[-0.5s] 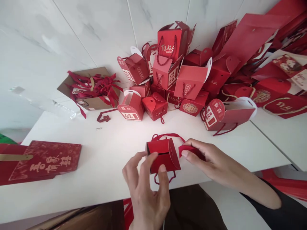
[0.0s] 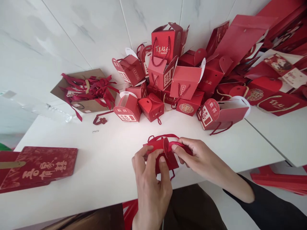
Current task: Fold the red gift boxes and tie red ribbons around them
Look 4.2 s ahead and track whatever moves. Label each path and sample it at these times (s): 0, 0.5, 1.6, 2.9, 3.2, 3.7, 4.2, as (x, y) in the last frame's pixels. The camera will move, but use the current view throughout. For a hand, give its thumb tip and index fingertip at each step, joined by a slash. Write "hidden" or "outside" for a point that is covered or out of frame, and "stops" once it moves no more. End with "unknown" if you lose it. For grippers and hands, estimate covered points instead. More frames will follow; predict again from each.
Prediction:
small red gift box with cord handles: (162, 155) (162, 154) (160, 157) (159, 156) (159, 157) (161, 156) (165, 149)
red satin ribbon: (179, 146) (179, 146) (160, 147) (153, 151) (150, 152) (145, 156) (167, 148)
left hand: (161, 159)/(163, 151) (161, 157)/(165, 153) (153, 162)/(148, 155) (146, 163)/(140, 153) (142, 160)/(142, 155) (136, 155)/(140, 160) (148, 162)/(153, 150)
right hand: (171, 146)/(181, 157) (171, 147)/(179, 157) (157, 149)/(159, 154) (155, 148)/(157, 155) (154, 149)/(156, 157) (155, 144)/(155, 149) (185, 147)/(188, 167)

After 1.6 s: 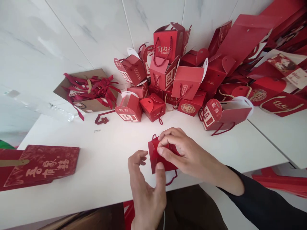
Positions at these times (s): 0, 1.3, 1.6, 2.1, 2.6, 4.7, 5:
small red gift box with cord handles: (162, 157) (161, 156) (161, 156) (163, 155) (167, 149) (175, 157) (177, 157)
red satin ribbon: (162, 146) (154, 151) (152, 151) (146, 155) (169, 147) (172, 154) (176, 154)
left hand: (154, 161)/(149, 154) (147, 162)/(141, 153) (143, 159)/(144, 154) (138, 154)/(141, 160) (150, 162)/(154, 149) (148, 148)/(154, 149) (151, 146)/(157, 146)
right hand: (158, 148)/(160, 154) (157, 148)/(158, 155) (156, 149)/(158, 156) (157, 144)/(157, 148) (187, 147)/(189, 167) (229, 202)/(251, 222) (200, 160)/(193, 152)

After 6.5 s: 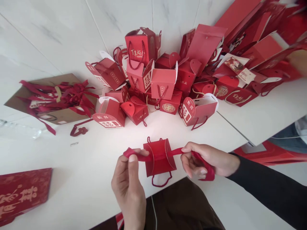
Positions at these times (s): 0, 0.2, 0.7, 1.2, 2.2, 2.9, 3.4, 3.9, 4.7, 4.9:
small red gift box with cord handles: (159, 157) (160, 159) (162, 160) (161, 154) (163, 158) (164, 155) (165, 157) (165, 157) (166, 161) (167, 162)
red satin ribbon: (174, 152) (171, 153) (166, 152) (144, 168) (157, 159) (161, 152) (162, 155) (161, 153) (163, 157) (164, 157)
left hand: (134, 156)/(142, 154) (152, 151)/(159, 157) (167, 152)/(169, 164) (162, 152)/(166, 152) (152, 160)/(156, 159) (148, 163)/(148, 168) (135, 162)/(144, 157) (153, 155)/(151, 160) (147, 155)/(151, 158) (146, 154)/(150, 165)
right hand: (180, 149)/(189, 177) (178, 154)/(186, 172) (166, 140)/(164, 151) (173, 150)/(166, 148) (166, 139)/(170, 143) (173, 137)/(176, 141) (180, 139)/(180, 138) (171, 137)/(170, 138) (178, 146)/(177, 144) (178, 146)/(178, 149)

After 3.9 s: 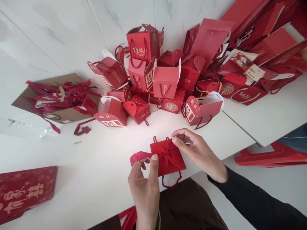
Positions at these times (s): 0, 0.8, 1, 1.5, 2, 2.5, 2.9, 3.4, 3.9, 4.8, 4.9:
small red gift box with cord handles: (168, 157) (169, 162) (169, 163) (173, 161) (173, 157) (167, 150) (164, 151) (167, 156) (170, 160) (168, 163) (169, 164)
red satin ribbon: (163, 153) (165, 157) (166, 158) (169, 158) (168, 154) (155, 143) (144, 138) (156, 139) (163, 148) (166, 158) (166, 159)
left hand: (155, 155)/(153, 160) (149, 155)/(152, 158) (148, 155)/(152, 166) (148, 157)/(153, 166) (149, 153)/(154, 152) (128, 138)/(127, 145) (141, 134)/(146, 144) (157, 150)/(157, 152) (165, 158)/(164, 150) (153, 164)/(148, 152) (157, 165)/(155, 151)
right hand: (173, 137)/(172, 138) (181, 147)/(179, 144) (180, 147)/(180, 150) (185, 152)/(184, 153) (185, 145)/(182, 145) (176, 139)/(172, 141) (162, 144)/(161, 142) (158, 142)/(158, 145) (167, 144)/(166, 148) (178, 153)/(176, 157) (173, 157)/(170, 160)

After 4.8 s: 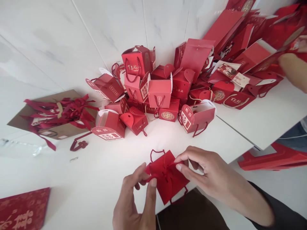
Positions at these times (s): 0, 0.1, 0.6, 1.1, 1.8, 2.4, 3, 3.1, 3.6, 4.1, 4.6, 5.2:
small red gift box with cord handles: (168, 176) (168, 177) (166, 175) (168, 178) (170, 181) (171, 181) stops
red satin ribbon: (166, 171) (165, 172) (164, 172) (155, 175) (164, 177) (163, 167) (164, 170) (165, 171) (168, 175) (166, 170) (165, 170) (167, 176)
left hand: (152, 178)/(147, 166) (156, 179)/(153, 164) (160, 175)/(157, 163) (157, 172)/(161, 170) (168, 172)/(172, 170) (165, 165)/(171, 170) (165, 164)/(173, 174) (164, 163)/(171, 168) (166, 167)/(170, 168) (165, 166)/(172, 165) (164, 164)/(172, 170) (165, 166)/(173, 167)
right hand: (178, 164)/(176, 168) (172, 169)/(170, 172) (169, 175)/(170, 178) (174, 163)/(177, 169) (166, 168)/(163, 170) (172, 160)/(170, 164) (172, 166)/(170, 166) (172, 170)/(169, 171) (174, 175)/(167, 163) (172, 173)/(170, 167) (173, 176)/(169, 166) (173, 174)/(171, 176)

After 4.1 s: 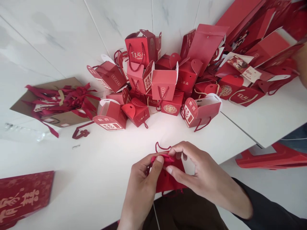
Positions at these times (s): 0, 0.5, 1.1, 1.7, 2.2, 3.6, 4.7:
red satin ribbon: (166, 161) (164, 160) (166, 166) (162, 167) (169, 163) (170, 172) (173, 170)
left hand: (164, 156)/(171, 157) (164, 155)/(171, 161) (165, 156)/(172, 158) (167, 165)/(163, 147) (163, 167)/(169, 158) (152, 182)/(155, 194) (160, 180)/(153, 168)
right hand: (171, 164)/(170, 158) (172, 167)/(169, 157) (172, 164)/(170, 166) (174, 165)/(164, 149) (171, 157)/(161, 156) (184, 153)/(185, 158) (182, 161)/(179, 159)

